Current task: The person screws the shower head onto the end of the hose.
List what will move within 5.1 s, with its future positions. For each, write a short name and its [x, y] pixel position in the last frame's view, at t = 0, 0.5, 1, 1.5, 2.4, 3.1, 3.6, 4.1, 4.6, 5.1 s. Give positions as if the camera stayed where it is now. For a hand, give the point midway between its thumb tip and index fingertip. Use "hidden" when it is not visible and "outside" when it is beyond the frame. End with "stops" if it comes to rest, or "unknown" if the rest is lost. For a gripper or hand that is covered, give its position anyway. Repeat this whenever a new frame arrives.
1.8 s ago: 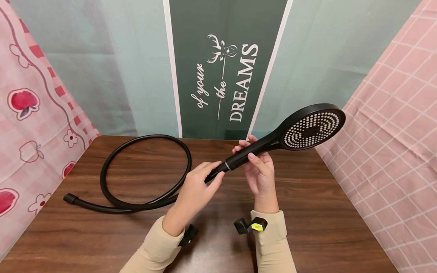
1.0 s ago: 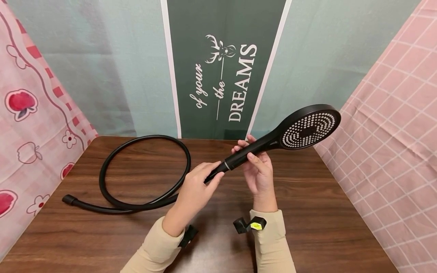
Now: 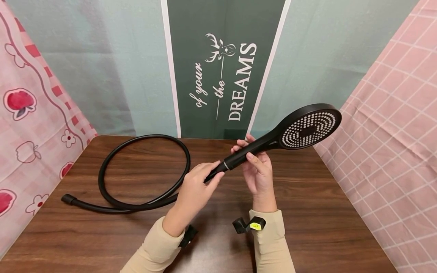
black handheld shower head: [283, 137] [280, 138] [280, 137] [280, 137] [280, 137] [280, 137] [280, 137] [276, 137] [266, 131] [265, 142]
left hand: [227, 170] [226, 170] [227, 168] [228, 169] [227, 171] [228, 171] [228, 171] [226, 168] [217, 165] [216, 172]
right hand: [252, 144] [250, 144] [250, 145] [249, 144] [249, 146] [249, 147] [249, 147] [247, 144] [294, 141] [314, 142]

